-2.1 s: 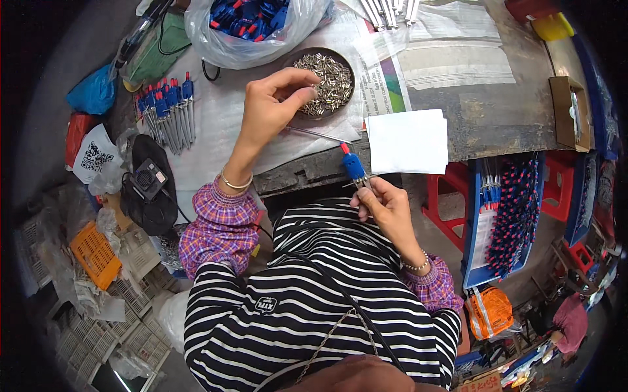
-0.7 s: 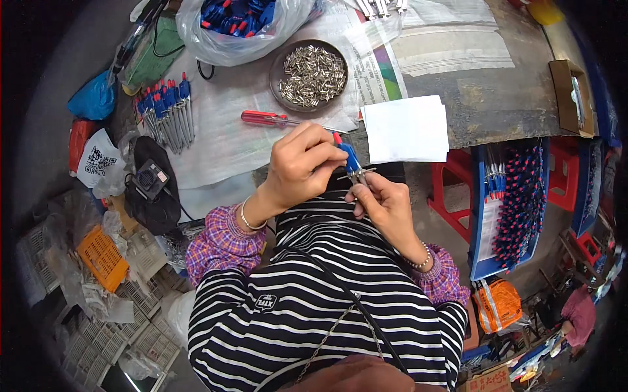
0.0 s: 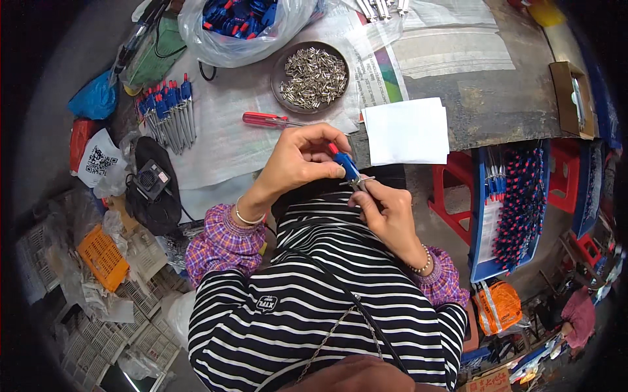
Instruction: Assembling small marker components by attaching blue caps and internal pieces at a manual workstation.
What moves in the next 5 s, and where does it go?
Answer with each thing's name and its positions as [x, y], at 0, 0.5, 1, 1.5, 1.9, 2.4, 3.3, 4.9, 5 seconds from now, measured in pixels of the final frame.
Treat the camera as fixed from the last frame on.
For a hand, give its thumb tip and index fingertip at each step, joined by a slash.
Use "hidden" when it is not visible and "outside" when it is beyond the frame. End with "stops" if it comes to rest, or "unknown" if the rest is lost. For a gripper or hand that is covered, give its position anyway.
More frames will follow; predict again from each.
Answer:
metal drawing compass with blue cap and red tip: [350, 171] [357, 166] [359, 164] [359, 162] [357, 164] [357, 165] [385, 166] [382, 161] [382, 161]
red-handled screwdriver: [285, 122] [285, 122] [285, 122] [285, 122] [285, 122] [285, 122] [306, 122] [384, 145] [380, 145]
left hand: [340, 172]/[346, 145] [299, 87]/[301, 75] [299, 87]/[300, 79] [334, 152]/[336, 143] [343, 159]/[344, 151] [344, 164]/[340, 156] [279, 133]/[294, 112] [385, 152]/[392, 145] [384, 153]/[391, 145]
right hand: [360, 192]/[356, 195] [363, 186]/[358, 194] [363, 185]/[357, 190] [364, 183]/[355, 185] [362, 185]/[353, 187] [360, 189]/[353, 192] [387, 184]/[379, 188] [382, 174]/[373, 177] [382, 173]/[373, 177]

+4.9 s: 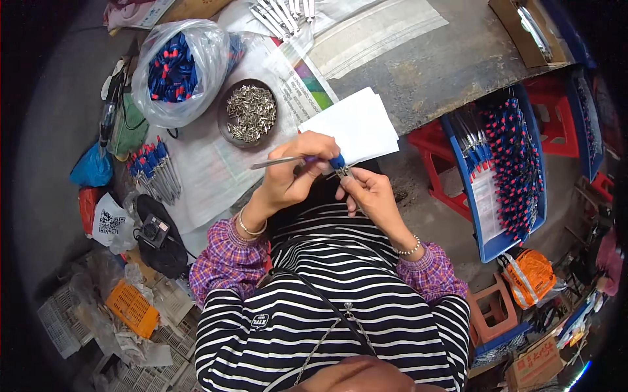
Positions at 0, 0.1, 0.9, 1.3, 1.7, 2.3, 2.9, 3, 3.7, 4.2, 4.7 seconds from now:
metal drawing compass with blue cap and red tip: [341, 168] [340, 167] [343, 169] [345, 169] [341, 164] [336, 172] [323, 207] [325, 209] [325, 219] [355, 182] [352, 177]
red-handled screwdriver: [294, 160] [279, 163] [301, 170] [318, 154] [260, 170] [251, 157] [243, 158] [243, 158] [243, 158] [249, 153] [250, 162]
left hand: [325, 160]/[327, 151] [319, 162]/[319, 154] [327, 172]/[333, 167] [333, 163]/[341, 158] [261, 170]/[267, 159] [241, 168]/[246, 153] [310, 213]/[314, 193] [313, 217]/[319, 197] [315, 228]/[323, 209] [241, 164]/[242, 145] [240, 175]/[244, 159]
right hand: [344, 179]/[337, 185] [343, 179]/[337, 185] [344, 178]/[337, 182] [344, 177]/[337, 182] [346, 178]/[340, 183] [342, 187]/[336, 192] [330, 213]/[322, 207] [327, 212]/[321, 207] [327, 218]/[322, 218] [355, 179]/[349, 184] [352, 178]/[346, 177]

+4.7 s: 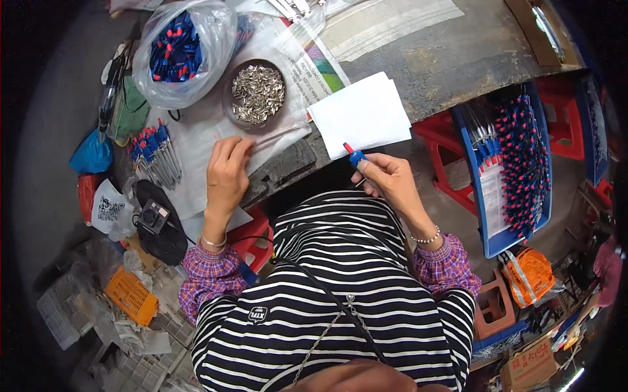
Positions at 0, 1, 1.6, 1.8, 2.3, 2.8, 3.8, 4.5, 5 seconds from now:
metal drawing compass with blue cap and red tip: [360, 163] [352, 163] [351, 160] [355, 175] [354, 165] [353, 162] [322, 208] [323, 230] [322, 212]
red-handled screwdriver: [254, 146] [247, 114] [291, 178] [320, 180] [315, 157] [260, 154] [250, 147] stops
left hand: [243, 160]/[247, 143] [318, 142]/[317, 127] [328, 170]/[335, 167] [345, 165]/[353, 165] [340, 158]/[346, 153] [248, 161]/[258, 148] [320, 218]/[325, 196] [317, 241]/[325, 222] [317, 221]/[323, 201]
right hand: [361, 164]/[353, 163] [346, 162]/[342, 162] [342, 162]/[339, 166] [344, 162]/[340, 168] [343, 165]/[340, 169] [349, 162]/[343, 164] [324, 204]/[323, 215] [325, 228]/[325, 237] [325, 211]/[328, 225]

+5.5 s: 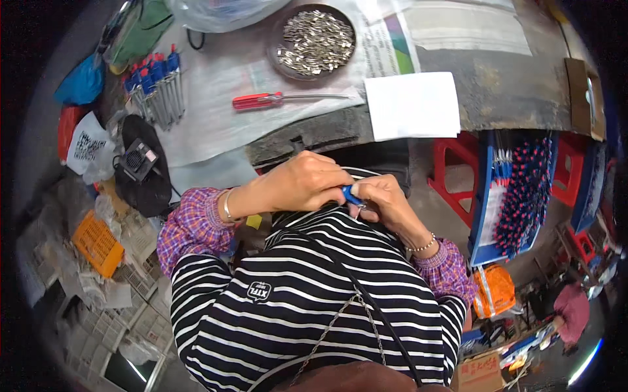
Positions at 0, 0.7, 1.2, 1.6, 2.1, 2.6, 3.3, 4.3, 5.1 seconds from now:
metal drawing compass with blue cap and red tip: [352, 195] [349, 182] [389, 149] [388, 137] [390, 143] [391, 144] [386, 146] [356, 171] [234, 119]
red-handled screwdriver: [282, 98] [282, 98] [291, 97] [272, 107] [359, 149] [384, 120] [293, 101] [290, 90] [290, 90]
left hand: [344, 202]/[351, 184] [339, 190]/[350, 172] [277, 109]/[291, 91] [285, 119]/[299, 105] [377, 145]/[395, 148] [396, 135]/[408, 132] [277, 111]/[292, 96] [354, 188]/[368, 165] [230, 112]/[229, 77]
right hand: [354, 191]/[347, 204] [354, 186]/[346, 179] [391, 164]/[383, 155] [388, 151]/[380, 153] [382, 150]/[374, 152] [383, 148]/[374, 149] [386, 160]/[376, 152] [360, 172]/[355, 178] [334, 181]/[337, 129]

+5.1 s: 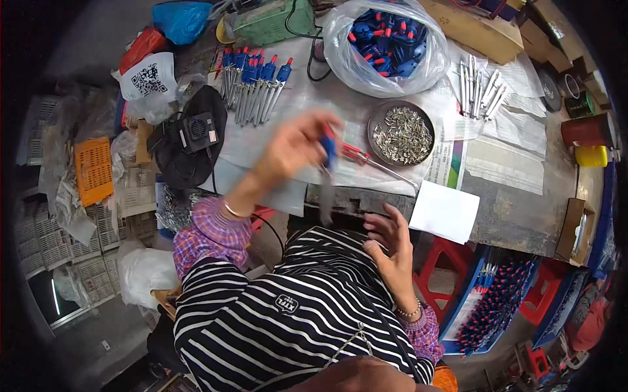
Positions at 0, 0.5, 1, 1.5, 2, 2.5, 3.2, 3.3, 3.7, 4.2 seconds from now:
metal drawing compass with blue cap and red tip: [328, 162] [282, 102] [283, 93] [286, 99] stops
silver metal compass legs: hidden hidden hidden hidden hidden [504, 118] [396, 234] [398, 233] [399, 228] [427, 235]
left hand: [324, 153]/[337, 126] [288, 82]/[300, 63] [289, 91]/[292, 73] [318, 143]/[327, 135] [335, 174]/[343, 165] [349, 185]/[357, 176] [394, 223]/[405, 208] [397, 224]/[405, 209] [396, 221]/[404, 208] [346, 165]/[367, 159]
right hand: [365, 244]/[384, 206] [369, 245]/[374, 221] [373, 246]/[372, 229] [463, 183]/[464, 167] [470, 92]/[481, 88] [501, 105]/[504, 96] [388, 231]/[420, 192] [390, 231]/[421, 196] [394, 236]/[395, 219] [425, 244]/[431, 238]

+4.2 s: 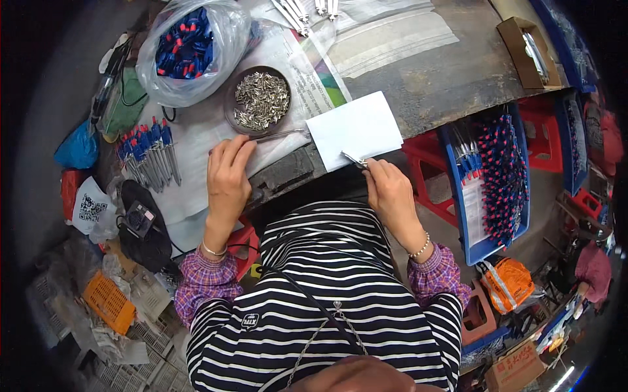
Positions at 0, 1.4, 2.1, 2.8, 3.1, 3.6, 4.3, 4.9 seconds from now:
red-handled screwdriver: [256, 140] [249, 166] [211, 172] stops
silver metal compass legs: [361, 165] [366, 165] [234, 82] [284, 97] [319, 168] [315, 184] [319, 184] [331, 186]
blue plastic cap with red tip: hidden hidden hidden hidden [209, 96] [286, 158] [285, 161] [312, 175]
left hand: [240, 163]/[249, 145] [251, 173]/[258, 156] [204, 112]/[210, 89] [211, 82]/[209, 70] [193, 95]/[199, 86] [272, 143]/[281, 134] [272, 145]/[273, 139] [300, 179]/[307, 164]
right hand: [367, 174]/[368, 165] [370, 175]/[370, 175] [253, 82]/[253, 80] [293, 110]/[293, 117] [323, 172]/[314, 169] [317, 193]/[316, 198] [322, 192]/[321, 199] [332, 191]/[333, 203]

